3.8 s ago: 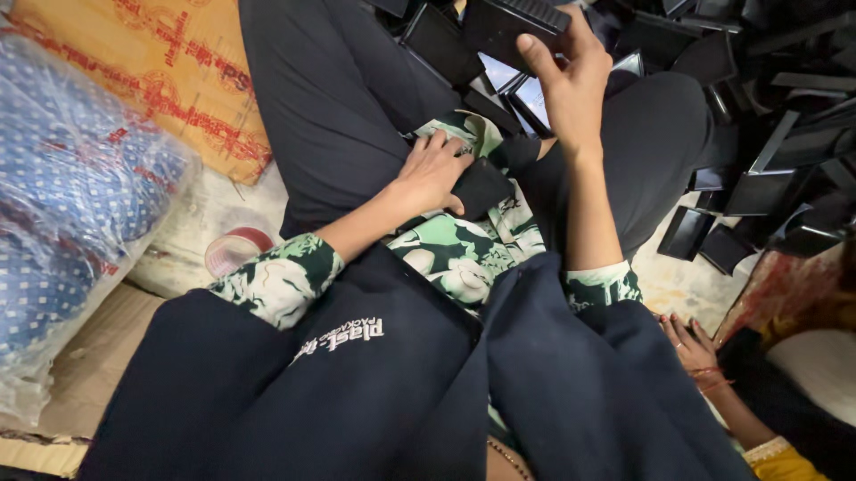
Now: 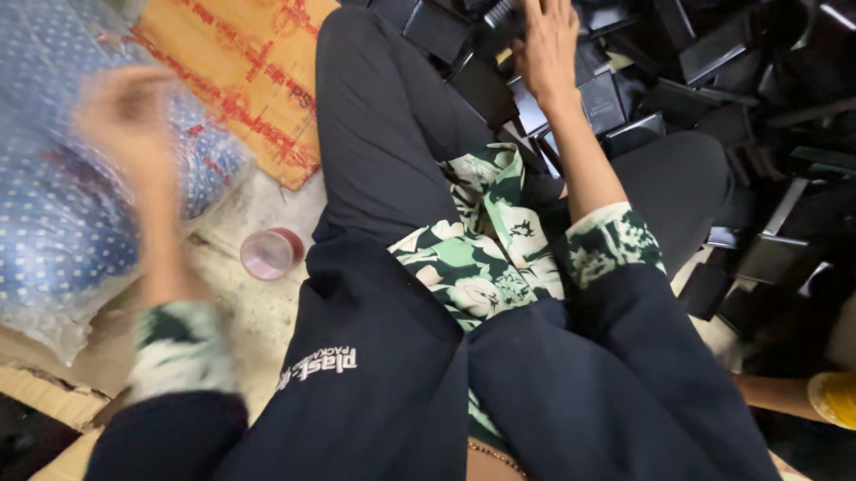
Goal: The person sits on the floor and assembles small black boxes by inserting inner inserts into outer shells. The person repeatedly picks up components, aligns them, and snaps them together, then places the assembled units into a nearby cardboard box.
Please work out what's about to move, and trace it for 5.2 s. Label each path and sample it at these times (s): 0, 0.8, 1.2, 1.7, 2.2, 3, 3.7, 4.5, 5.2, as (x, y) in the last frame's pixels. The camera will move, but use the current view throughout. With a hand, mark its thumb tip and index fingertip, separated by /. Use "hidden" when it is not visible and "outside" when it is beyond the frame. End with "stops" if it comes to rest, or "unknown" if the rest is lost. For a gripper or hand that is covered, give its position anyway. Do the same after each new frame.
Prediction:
black box tray: hidden (454, 65) (441, 100) (451, 110) (481, 101) (491, 88) hidden hidden hidden
black box shell: hidden hidden (608, 99) (596, 57) (484, 85) (486, 92) (464, 188) stops
black box tray: hidden hidden hidden hidden hidden hidden (478, 75) (451, 108) (489, 106)
black box shell: hidden hidden hidden hidden hidden hidden hidden (563, 68) (515, 71)
left hand: (164, 96)/(164, 84) (444, 54)/(452, 30) (411, 60)/(456, 60) (428, 58)/(464, 67) (459, 58)/(489, 59) (470, 80)/(467, 75) (460, 102)/(451, 65) (430, 71)/(464, 66) (478, 56)/(517, 57)

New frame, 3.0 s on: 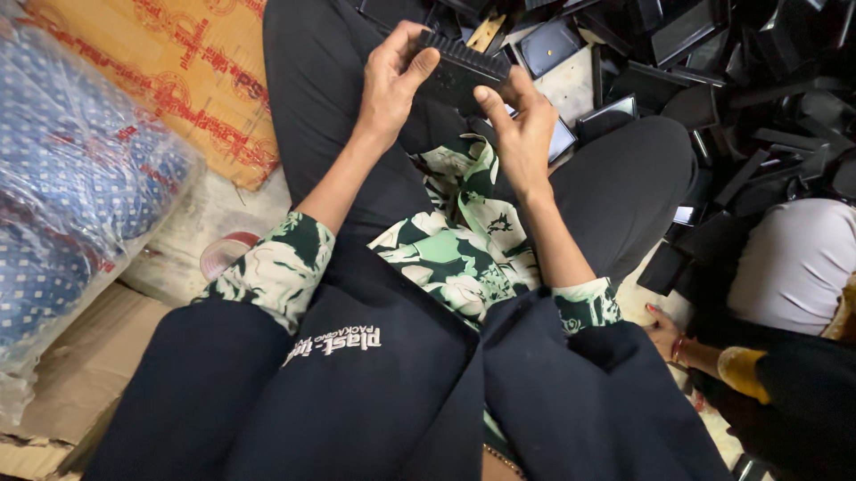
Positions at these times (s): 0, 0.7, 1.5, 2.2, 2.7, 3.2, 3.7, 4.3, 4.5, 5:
black box shell: (460, 80) (443, 184) stops
black box tray: hidden (445, 48) (418, 86) (460, 86) (456, 70) (480, 58) hidden hidden hidden hidden
black box shell: hidden hidden (537, 44) (491, 56) (464, 63) (474, 79) (449, 180) (467, 202) stops
black box tray: hidden hidden hidden hidden hidden hidden (460, 79) (478, 72) (434, 107) (433, 121)
left hand: (439, 59)/(435, 51) (428, 81)/(416, 37) (394, 47)/(430, 38) (447, 32)/(488, 32) (437, 27)/(467, 23) (457, 58)/(459, 32) (464, 148)/(465, 130) (438, 62)/(452, 47) (412, 54)/(454, 55) (420, 59)/(464, 70)
right hand: (486, 91)/(489, 84) (472, 68)/(476, 69) (553, 40)/(553, 38) (479, 66)/(518, 7) (458, 84)/(480, 31) (502, 84)/(488, 60) (548, 56)/(535, 56) (511, 73)/(513, 62) (485, 103)/(480, 86) (607, 45)/(615, 27)

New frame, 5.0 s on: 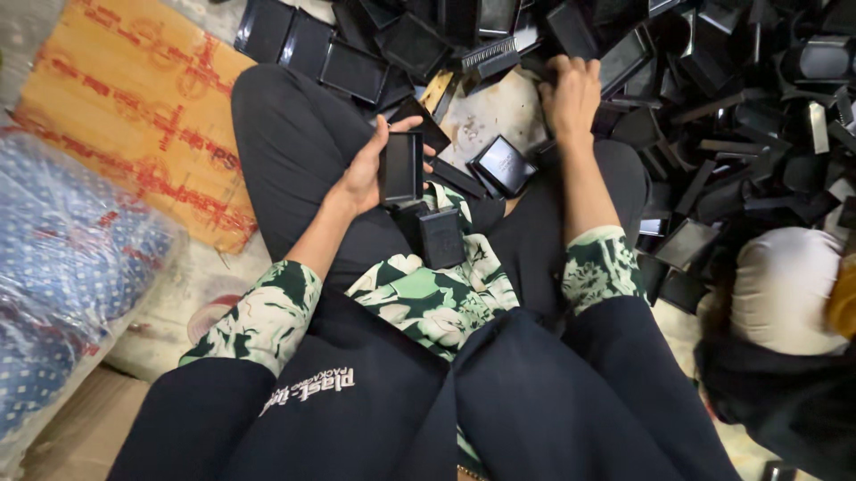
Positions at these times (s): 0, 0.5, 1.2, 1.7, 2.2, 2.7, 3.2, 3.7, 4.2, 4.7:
black box tray: (401, 167) (409, 143) (419, 132) (426, 128) (428, 122) (426, 114) hidden hidden hidden hidden
black box shell: (572, 33) (474, 99) (417, 131) (424, 129) (424, 133) (421, 132) (424, 213) stops
black box tray: hidden hidden hidden hidden hidden hidden (421, 119) (384, 151) (430, 153) (405, 132)
black box shell: hidden hidden hidden hidden hidden hidden hidden hidden (481, 123) (427, 132)
left hand: (377, 115)/(422, 119) (376, 98)/(419, 105) (391, 86)/(432, 89) (398, 85)/(437, 85) (396, 95)/(419, 94) (406, 116)/(406, 106) (396, 140)/(396, 126) (374, 112)/(396, 108) (410, 103)/(444, 112) (378, 81)/(411, 86)
right hand: (550, 77)/(553, 61) (496, 94)/(496, 80) (428, 134)/(443, 85) (427, 131)/(441, 87) (445, 137)/(434, 110) (448, 140)/(451, 135) (430, 118)/(442, 75) (496, 115)/(494, 86) (488, 128)/(508, 113) (419, 153)/(437, 106)

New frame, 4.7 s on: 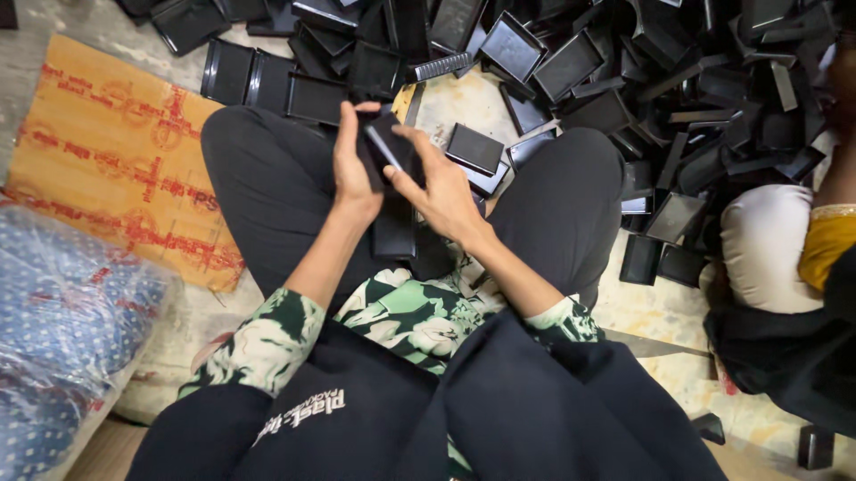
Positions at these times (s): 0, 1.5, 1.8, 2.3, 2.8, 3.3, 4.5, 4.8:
black box shell: (393, 151) (390, 240) (388, 258) (389, 233) (379, 229) stops
black box tray: hidden (391, 145) (391, 145) (378, 135) (388, 151) (363, 140) (356, 148) (368, 119)
black box shell: (473, 148) (466, 160) (469, 145) (444, 130) (413, 111) (399, 125) (370, 144) (375, 134)
left hand: (342, 109)/(375, 108) (395, 205)/(395, 191) (404, 228)/(404, 216) (394, 199)/(392, 188) (380, 150)/(384, 133) (324, 99)/(368, 96) (326, 108)/(357, 108) (336, 122)/(345, 114)
right hand: (389, 172)/(399, 125) (451, 145)/(448, 134) (465, 164)/(463, 112) (382, 163)/(366, 117) (402, 123)/(409, 76) (405, 107)/(381, 83) (357, 170)/(356, 107) (396, 146)/(398, 121)

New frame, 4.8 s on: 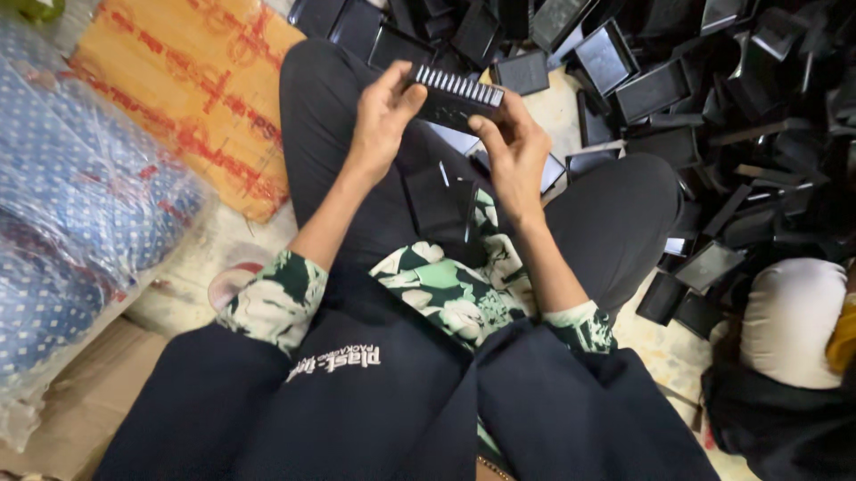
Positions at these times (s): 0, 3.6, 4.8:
black box tray: hidden (507, 67) (436, 139)
left hand: (421, 84)/(429, 79) (3, 112)/outside (388, 100)/(443, 89)
right hand: (470, 124)/(478, 100) (505, 100)/(497, 45) (439, 147)/(433, 109)

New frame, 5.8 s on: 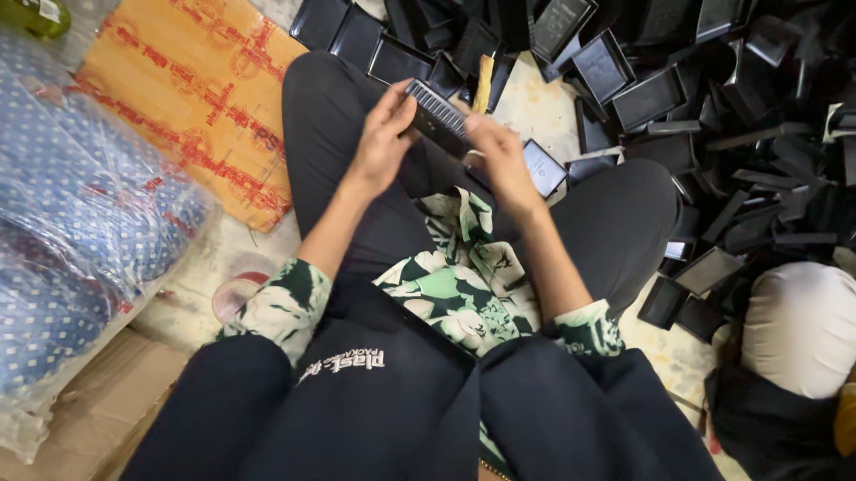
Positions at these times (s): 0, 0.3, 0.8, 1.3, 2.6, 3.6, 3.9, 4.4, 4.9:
black box shell: (437, 123) (430, 133) (280, 173) (249, 193) stops
black box tray: hidden hidden hidden (391, 91) (452, 86) (441, 76) hidden hidden hidden
black box shell: hidden hidden (486, 177) (506, 117) (465, 78) (444, 87) (243, 105) (239, 176) (239, 176)
black box tray: hidden hidden hidden hidden hidden hidden (428, 87) (426, 97) (417, 137)
left hand: (406, 99)/(419, 87) (409, 107)/(406, 97) (349, 139)/(340, 119) (399, 96)/(397, 76) (433, 33)/(467, 43) (411, 68)/(412, 63) (217, 76)/(218, 69) (297, 100)/(272, 70) (418, 104)/(435, 95)
right hand: (464, 131)/(450, 110) (447, 143)/(452, 137) (487, 189)/(488, 161) (513, 118)/(523, 83) (463, 82)/(479, 39) (454, 100)/(465, 86) (449, 117)/(444, 105) (430, 118)/(436, 114) (502, 85)/(497, 81)

